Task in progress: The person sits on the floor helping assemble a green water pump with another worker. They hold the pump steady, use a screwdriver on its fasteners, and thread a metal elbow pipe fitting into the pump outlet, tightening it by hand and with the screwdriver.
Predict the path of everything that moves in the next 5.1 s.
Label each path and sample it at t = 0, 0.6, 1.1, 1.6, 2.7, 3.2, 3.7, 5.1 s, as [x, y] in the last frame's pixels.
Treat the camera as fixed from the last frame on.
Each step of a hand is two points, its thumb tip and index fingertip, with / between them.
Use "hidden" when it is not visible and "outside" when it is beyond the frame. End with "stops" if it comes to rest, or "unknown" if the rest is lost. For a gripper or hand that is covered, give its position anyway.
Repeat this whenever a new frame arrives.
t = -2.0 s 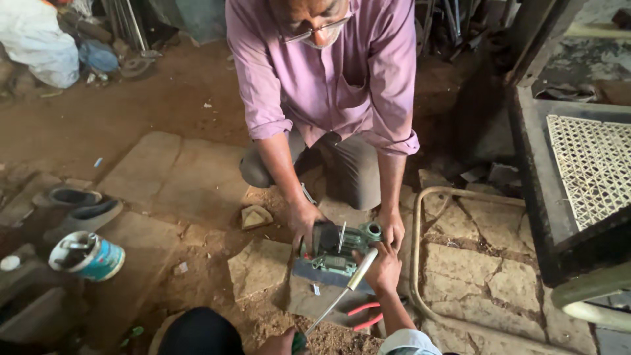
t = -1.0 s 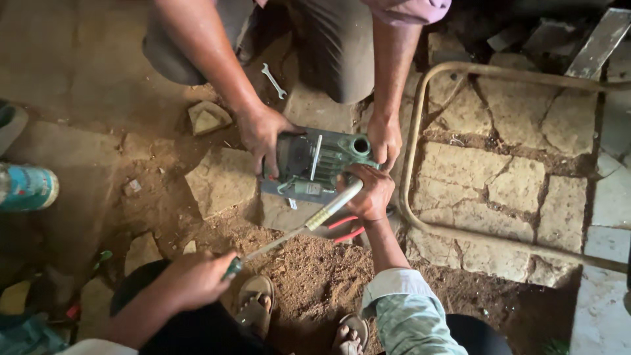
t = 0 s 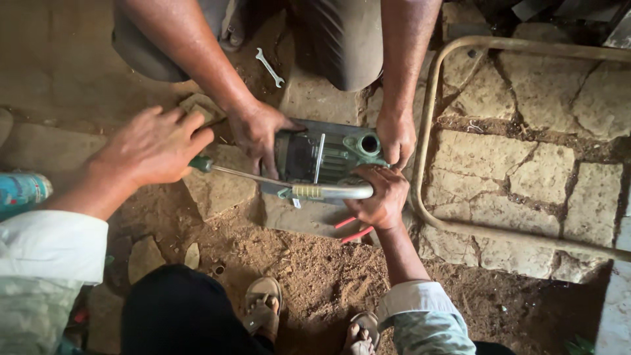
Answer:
green-handled screwdriver: [223, 169] [226, 137] [242, 126] [217, 115] [298, 137] [334, 93] [369, 52] [415, 71]
metal elbow pipe fitting: [337, 191] [335, 185] [353, 166] [364, 171] [357, 183] [391, 168] [418, 156] [429, 173]
left hand: [188, 169]/[202, 138] [199, 117]/[205, 106] [221, 115]/[175, 76] [196, 100]/[208, 86] [372, 186]/[352, 114] [361, 194]/[343, 139] [359, 192]/[340, 136] [350, 198]/[335, 142]
right hand: [347, 184]/[353, 171] [350, 188]/[355, 174] [355, 172]/[362, 161] [222, 148]/[197, 109] [248, 131]/[244, 117] unknown

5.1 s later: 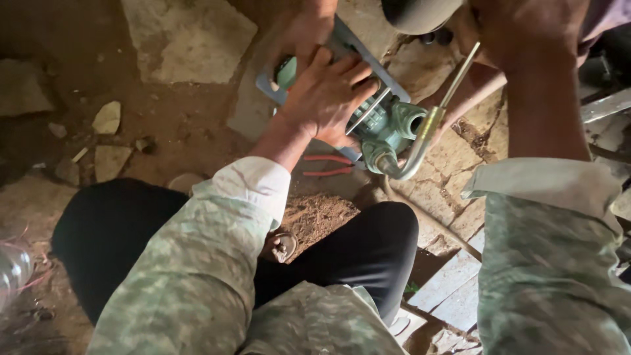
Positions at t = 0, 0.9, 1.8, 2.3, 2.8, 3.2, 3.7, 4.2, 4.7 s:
green-handled screwdriver: [473, 51] [477, 45] [446, 44] [440, 42] [431, 48] [444, 64] [474, 86] [494, 130] [496, 145]
metal elbow pipe fitting: [417, 152] [415, 133] [390, 129] [392, 122] [379, 133] [381, 140] [388, 147] [392, 156] [404, 145]
left hand: [349, 146]/[370, 82] [348, 141]/[368, 73] [406, 131]/[413, 101] [401, 143]/[411, 109] [390, 135]/[398, 99] [389, 141]/[396, 105] [386, 139]/[392, 108] [391, 142]/[397, 105] [402, 135]/[407, 103]
right hand: [496, 17]/outside [477, 6]/outside [458, 1]/outside [459, 9]/[458, 10] [458, 11]/[456, 15] [479, 31]/[473, 28] [500, 63]/[493, 60] [504, 125]/[504, 122] [462, 144]/[503, 138]

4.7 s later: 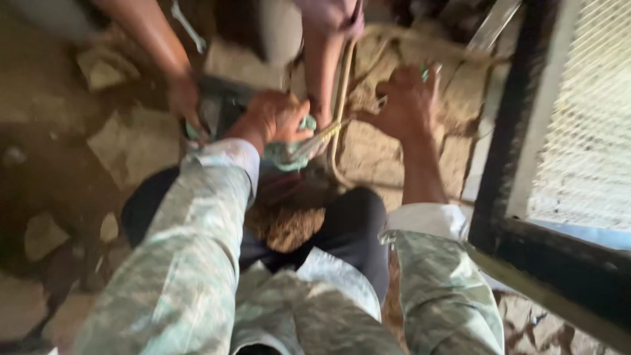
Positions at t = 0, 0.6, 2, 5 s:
green-handled screwdriver: [380, 105] [382, 92] [368, 133] hidden
metal elbow pipe fitting: [313, 142] [312, 136] [314, 159] hidden
left hand: [312, 135]/[305, 111] [317, 109]/[309, 112] [319, 122]/[305, 110] unknown
right hand: [353, 118]/[383, 96] [354, 112]/[387, 91] [350, 136]/[383, 126] unknown

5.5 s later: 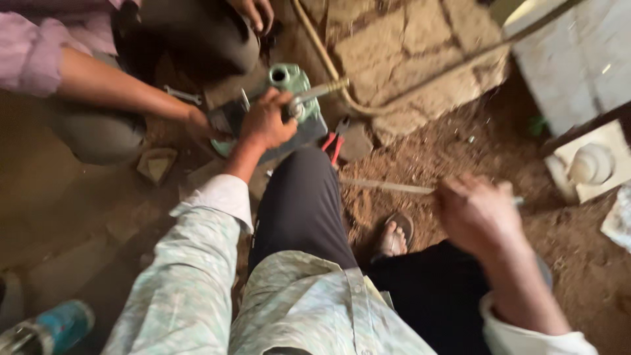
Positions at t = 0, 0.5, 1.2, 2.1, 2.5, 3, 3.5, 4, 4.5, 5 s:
green-handled screwdriver: [426, 190] [453, 157] [443, 137] [440, 136] [424, 99] [427, 87] [446, 95] [442, 91] [443, 82] [441, 91]
left hand: [294, 119]/[290, 95] [313, 116]/[303, 95] [287, 134]/[283, 103] [313, 70]/[290, 48] [316, 64]/[302, 62] outside [289, 61]/[262, 36] [286, 89]/[275, 60] [287, 92]/[269, 65] [273, 75]/[270, 76]
right hand: [437, 198]/[451, 200] [455, 174]/[470, 172] [445, 158]/[462, 157] [447, 143]/[460, 144] [430, 106]/[452, 112] [432, 96]/[451, 104] [444, 106]/[461, 117] [443, 104]/[461, 107] [441, 103]/[458, 100] [444, 108]/[458, 107]

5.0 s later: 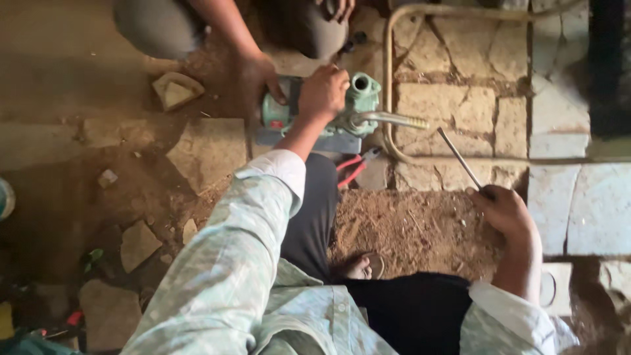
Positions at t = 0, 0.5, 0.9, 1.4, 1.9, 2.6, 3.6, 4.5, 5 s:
green-handled screwdriver: [471, 176] [460, 174] [459, 170] [448, 166] [448, 164] [450, 166] [457, 178] [454, 176] [451, 178]
left hand: [349, 82]/[346, 81] [344, 95]/[350, 79] [337, 121]/[337, 107] [338, 131]/[336, 110] [330, 130]/[331, 111] [332, 132]/[330, 110] [328, 128]/[327, 100] stops
right hand: [469, 191]/[477, 196] [458, 189]/[468, 192] [453, 182]/[465, 188] [443, 181]/[457, 184] [442, 178]/[454, 183] [444, 178]/[456, 184] [453, 189]/[460, 196] stops

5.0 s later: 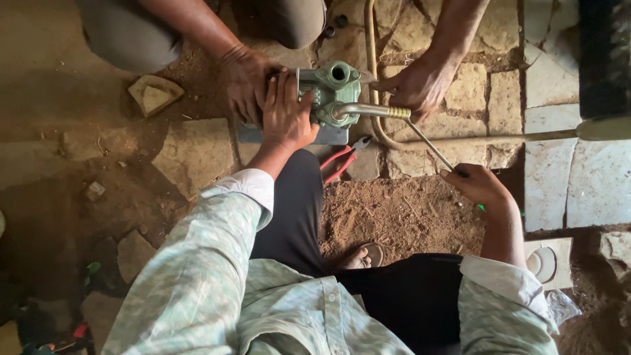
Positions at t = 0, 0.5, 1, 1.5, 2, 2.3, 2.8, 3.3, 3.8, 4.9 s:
left hand: [314, 117]/[309, 95] [312, 113]/[305, 90] [312, 111]/[305, 89] [311, 113]/[306, 91] [314, 114]/[307, 88] [317, 115]/[312, 87] [321, 117]/[310, 87] [268, 82]/[246, 60] [251, 76]/[242, 58] [259, 77]/[250, 58]

